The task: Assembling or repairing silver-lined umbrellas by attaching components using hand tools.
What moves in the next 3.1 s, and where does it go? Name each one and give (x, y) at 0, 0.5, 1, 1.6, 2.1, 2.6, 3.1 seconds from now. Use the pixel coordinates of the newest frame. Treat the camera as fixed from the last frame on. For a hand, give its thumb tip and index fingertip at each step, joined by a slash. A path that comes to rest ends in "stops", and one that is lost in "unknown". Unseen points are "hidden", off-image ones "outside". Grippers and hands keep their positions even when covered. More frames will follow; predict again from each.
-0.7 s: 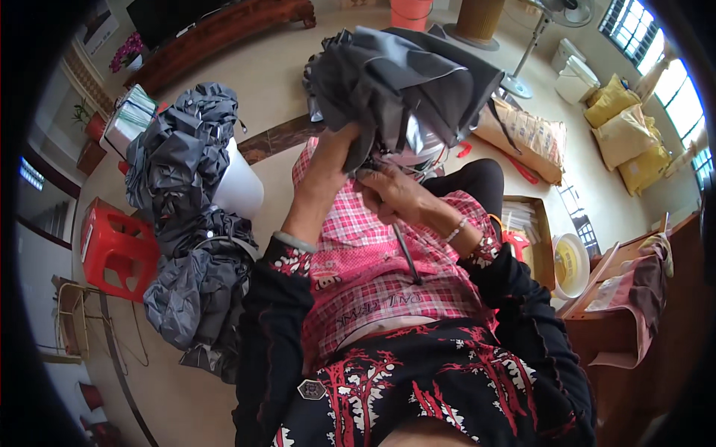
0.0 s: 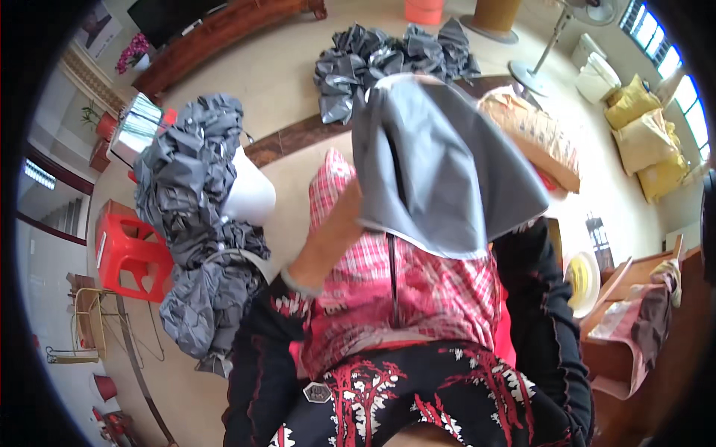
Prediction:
gray folding umbrella: (436, 168) (421, 249) (400, 151) hidden hidden hidden hidden
left hand: (398, 185)/(398, 158) (405, 251)/(412, 231) (365, 220)/(370, 200) (394, 163)/(399, 166) (286, 223)/(291, 221) (210, 249)/(201, 251) (225, 246)/(216, 252)
right hand: (448, 70)/(433, 57) (366, 204)/(361, 200) (457, 103)/(452, 103) (454, 168)/(455, 170) (456, 165)/(459, 169) (456, 167)/(459, 167) (456, 172)/(460, 173)

